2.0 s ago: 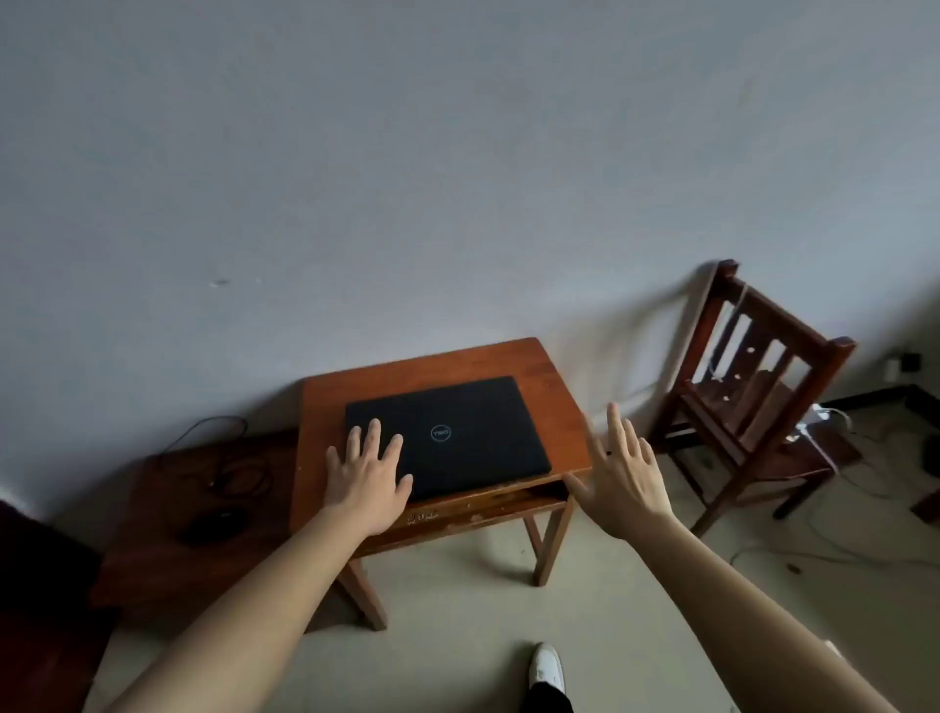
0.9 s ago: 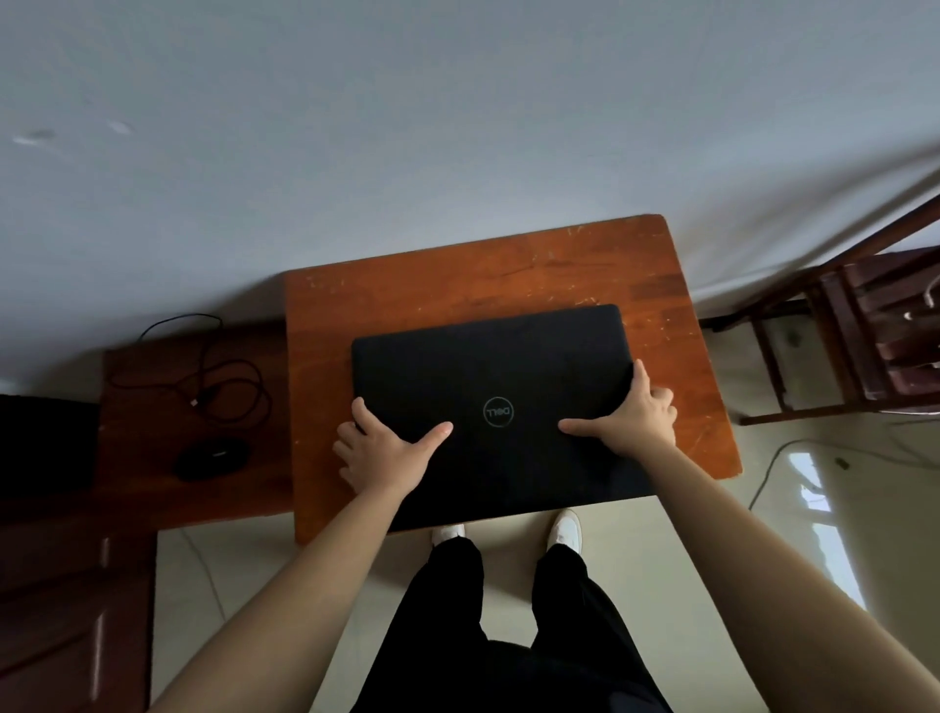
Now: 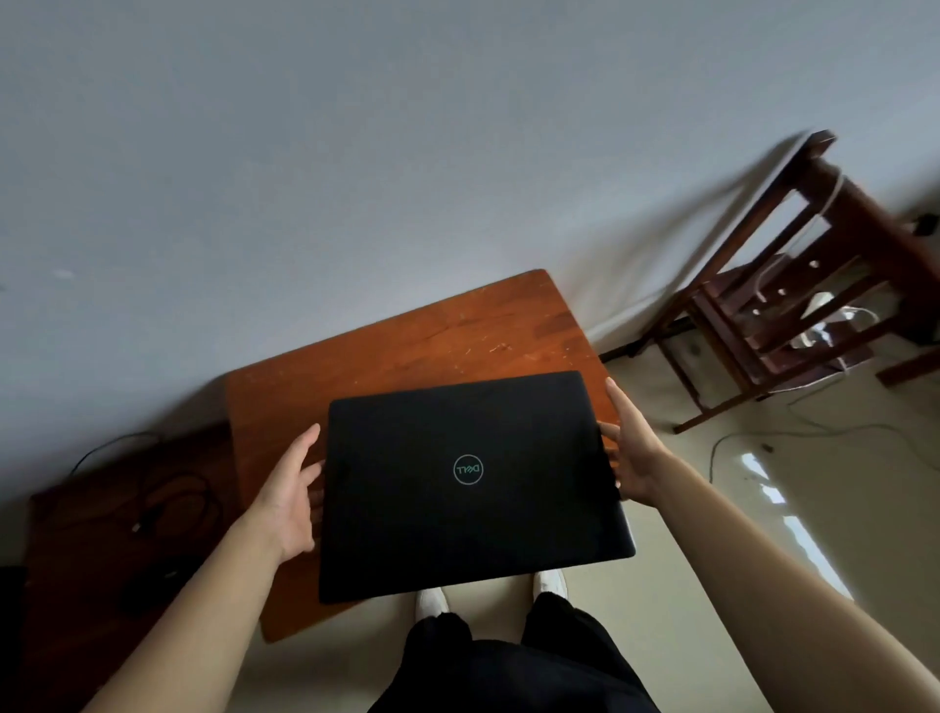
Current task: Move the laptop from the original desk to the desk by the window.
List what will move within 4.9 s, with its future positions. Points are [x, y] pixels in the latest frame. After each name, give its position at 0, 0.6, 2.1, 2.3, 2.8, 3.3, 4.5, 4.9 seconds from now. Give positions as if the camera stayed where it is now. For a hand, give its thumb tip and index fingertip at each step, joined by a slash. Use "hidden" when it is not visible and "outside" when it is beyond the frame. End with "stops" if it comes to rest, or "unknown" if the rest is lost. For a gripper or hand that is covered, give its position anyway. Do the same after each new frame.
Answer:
black Dell laptop: [468, 473] [713, 531] outside outside outside outside outside outside
left hand: [328, 425]/[339, 464] [617, 370]/[572, 390] outside outside outside outside outside outside
right hand: [602, 378]/[580, 425] outside/[885, 594] outside outside outside outside outside outside

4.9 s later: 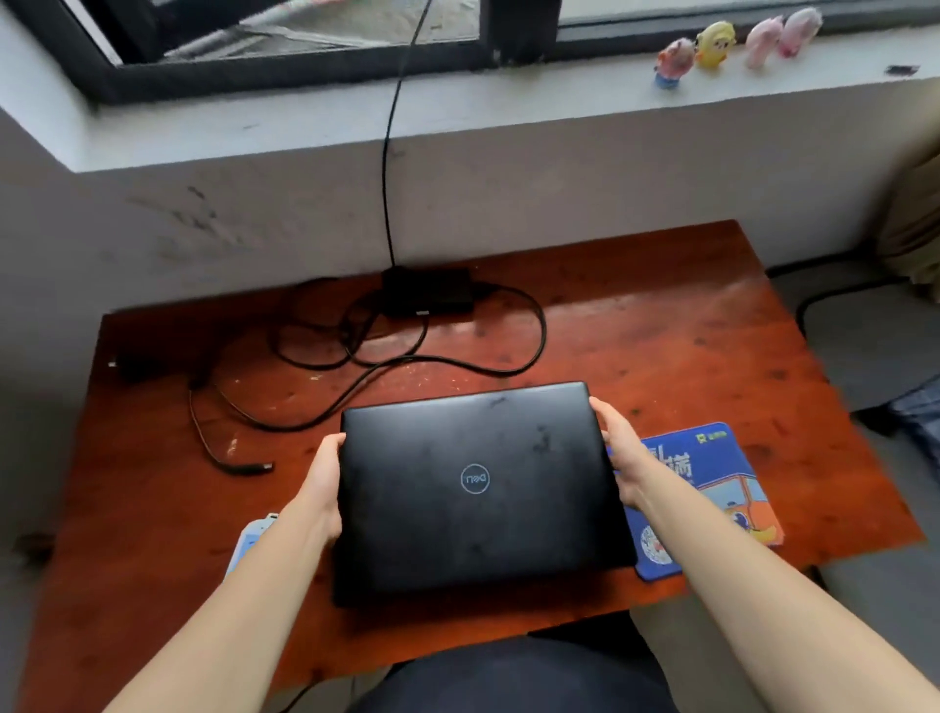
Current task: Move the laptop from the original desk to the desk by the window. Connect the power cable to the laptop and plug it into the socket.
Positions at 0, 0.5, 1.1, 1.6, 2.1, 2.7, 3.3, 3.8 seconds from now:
left hand: [357, 435]/[369, 461] [345, 413]/[371, 445] [380, 473]/[320, 456] [395, 482]/[363, 439] [245, 490]/[242, 450] [292, 451]/[292, 438] [290, 431]/[304, 420] [357, 423]/[366, 416]
right hand: [582, 400]/[561, 431] [551, 377]/[567, 414] [540, 441]/[580, 409] [508, 461]/[523, 410] [401, 464]/[419, 406] [329, 530]/[367, 411] [331, 527]/[364, 413] [337, 527]/[365, 414]

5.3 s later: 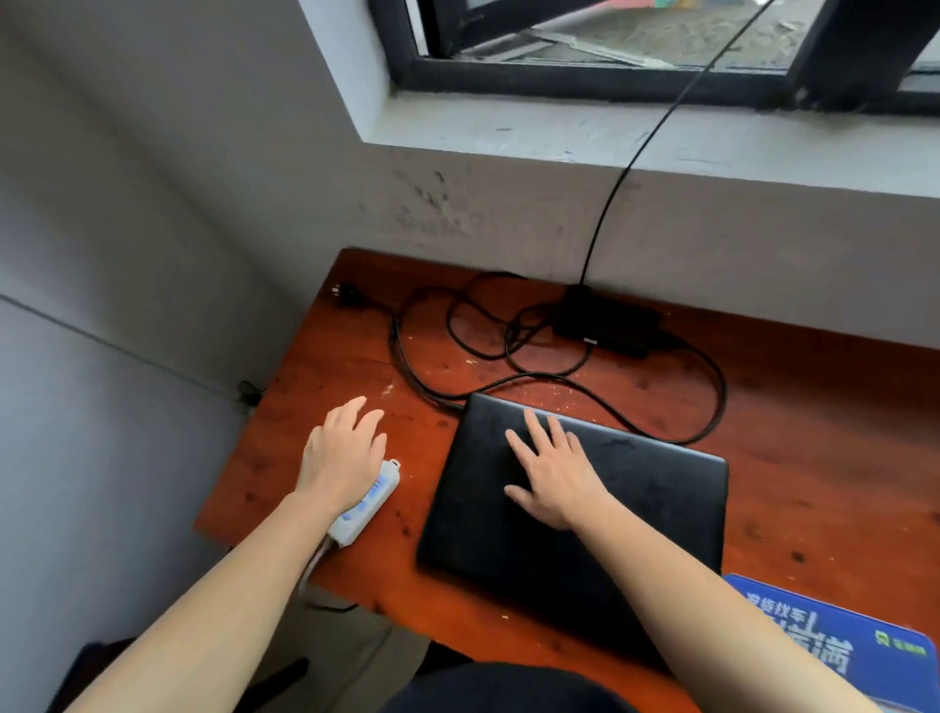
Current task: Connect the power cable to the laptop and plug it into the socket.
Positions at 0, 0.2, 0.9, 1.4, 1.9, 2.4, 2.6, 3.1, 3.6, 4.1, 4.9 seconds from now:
black laptop power cable with adapter: [507, 345] [507, 345] [507, 345] [492, 344] [441, 341] [468, 429] [481, 406] [483, 397] [442, 396] [451, 403] [453, 394]
white power strip with blue sockets: [366, 503] [366, 503] [366, 503] [366, 503] [366, 503] [366, 503] [366, 503] [363, 496] [277, 434] [269, 474] [263, 477]
left hand: [378, 436]/[374, 413] [350, 421]/[339, 387] [341, 328]/[357, 291] [326, 319]/[341, 301] [287, 362]/[283, 333] [278, 495]/[303, 470] [317, 488]/[305, 439] [356, 538]/[345, 496] [284, 473]/[253, 442] [286, 507]/[284, 468] [226, 457]/[279, 459]
right hand: [504, 483]/[511, 425] [469, 443]/[479, 394] [415, 387]/[427, 380] [426, 391]/[429, 386] [390, 404]/[401, 354] [336, 511]/[343, 548] [374, 510]/[364, 545] [359, 531]/[353, 529] [301, 492]/[304, 506] [324, 471]/[327, 485] [335, 503]/[343, 489]

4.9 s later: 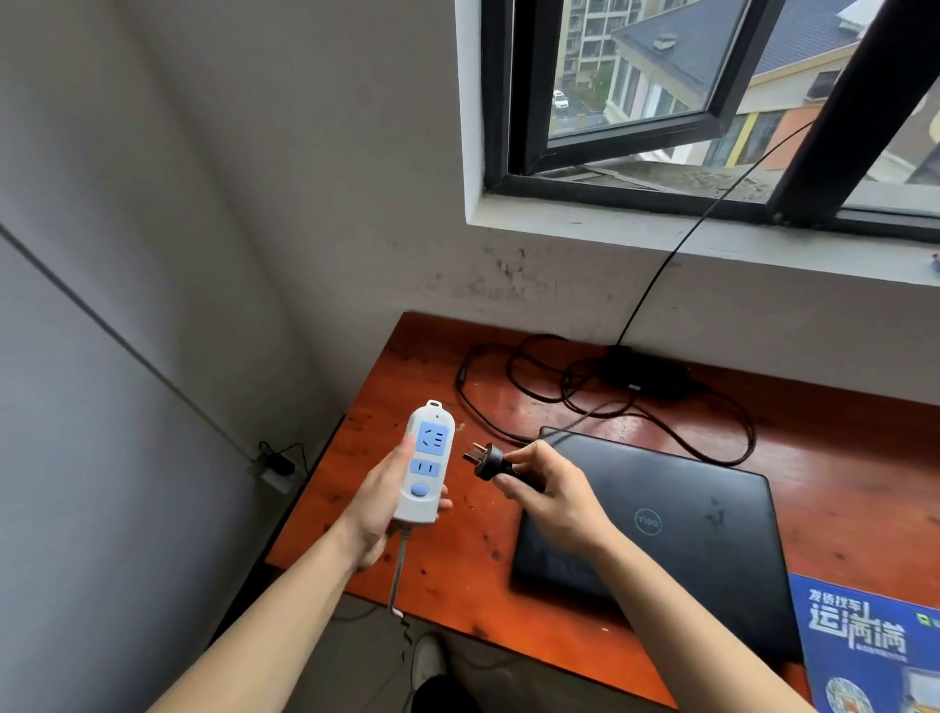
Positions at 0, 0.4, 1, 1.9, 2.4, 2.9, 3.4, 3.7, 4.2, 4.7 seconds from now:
white power strip with blue sockets: [426, 463] [433, 460] [445, 454] [451, 456] [451, 448] [458, 451] [466, 444] [445, 440] stops
left hand: [413, 436]/[443, 446] [415, 438]/[449, 449] [433, 426]/[462, 440] [436, 428]/[462, 444] [441, 419]/[464, 431] [450, 421]/[469, 451] [458, 422]/[473, 431] [432, 395]/[463, 442] [440, 393]/[463, 456] [438, 391]/[461, 441]
right hand: [499, 480]/[507, 467] [499, 460]/[480, 476] [501, 464]/[506, 446] [494, 456]/[500, 446] [497, 448]/[502, 435] [492, 450]/[503, 445] [491, 452]/[526, 468] [483, 437]/[510, 452] [483, 439]/[510, 448] [476, 428]/[500, 437]

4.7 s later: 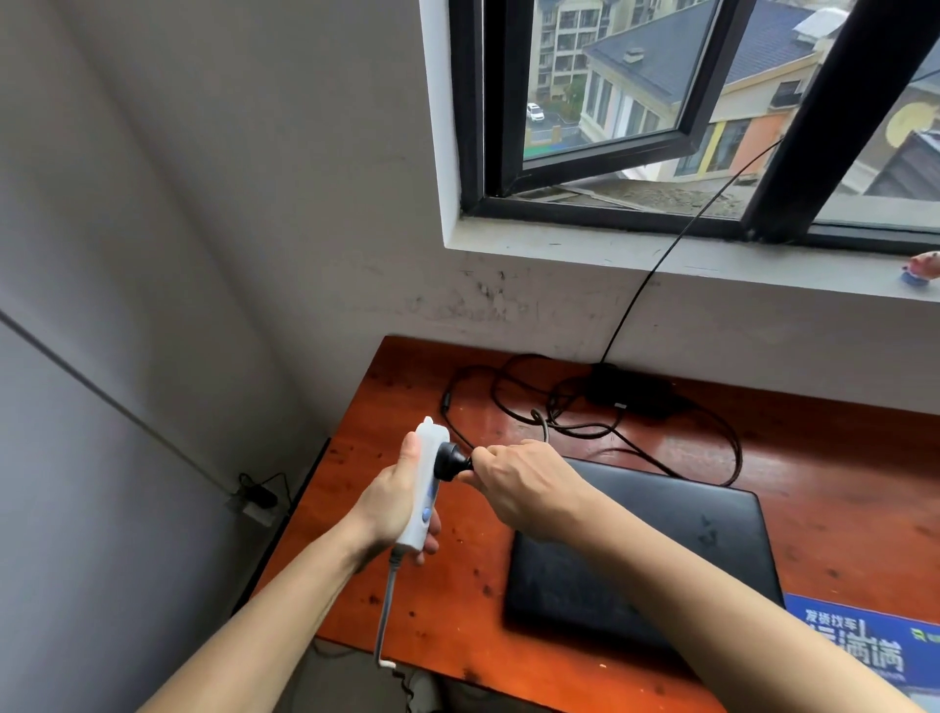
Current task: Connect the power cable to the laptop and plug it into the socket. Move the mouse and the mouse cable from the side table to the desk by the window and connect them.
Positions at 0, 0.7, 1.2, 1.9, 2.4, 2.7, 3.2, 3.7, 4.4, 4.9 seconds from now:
white power strip with blue sockets: [421, 484] [414, 473] [373, 481] [389, 468] [391, 513] [391, 513] hidden hidden hidden hidden
left hand: [417, 433]/[444, 481] [411, 435]/[422, 465] [386, 493]/[372, 493] [409, 464]/[382, 436] [406, 592]/[355, 560] outside unknown
right hand: [459, 469]/[485, 476] [466, 474]/[484, 471] [500, 538]/[523, 489] [506, 495]/[526, 462] [510, 539]/[509, 482] [384, 690]/[370, 602] unknown

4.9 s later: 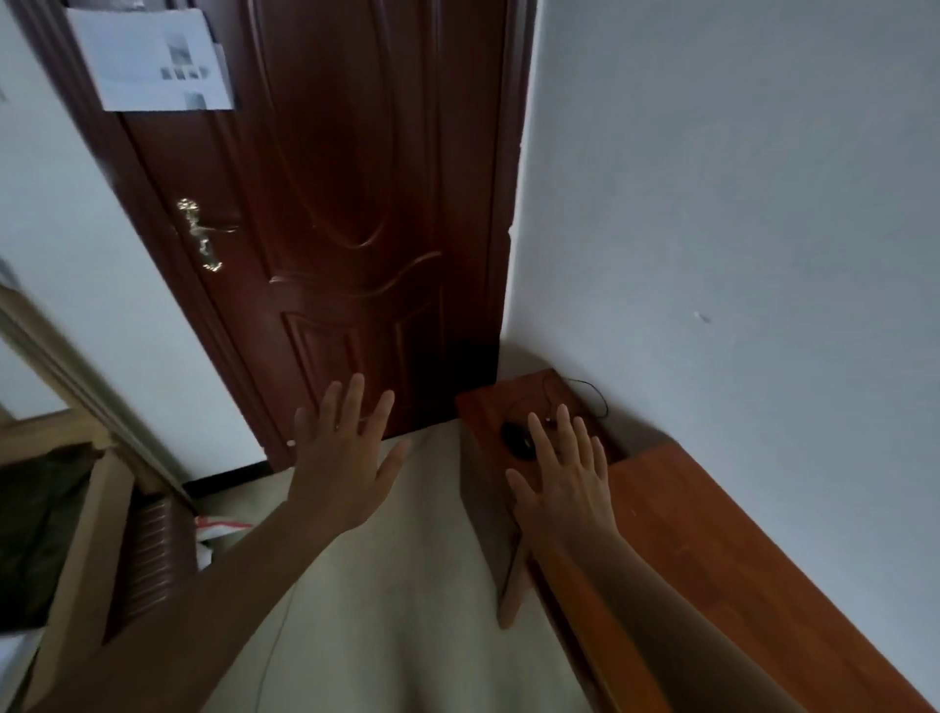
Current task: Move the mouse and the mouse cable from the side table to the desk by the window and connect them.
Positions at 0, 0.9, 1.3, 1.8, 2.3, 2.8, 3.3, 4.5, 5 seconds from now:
black wired mouse: [517, 440] [517, 440] [517, 440] [517, 440] [509, 453] [517, 450] [580, 429] hidden hidden
left hand: [403, 443]/[383, 404] [504, 344]/[506, 320] [530, 352]/[542, 336] [533, 381]/[543, 381] [552, 417]/[553, 415] [523, 380]/[522, 379] [589, 324]/[588, 325] unknown
right hand: [513, 466]/[537, 413] [566, 394]/[593, 374] [567, 401]/[599, 396] [508, 441]/[523, 426] [497, 461]/[522, 442] [509, 454]/[529, 424] [560, 428]/[587, 394] unknown

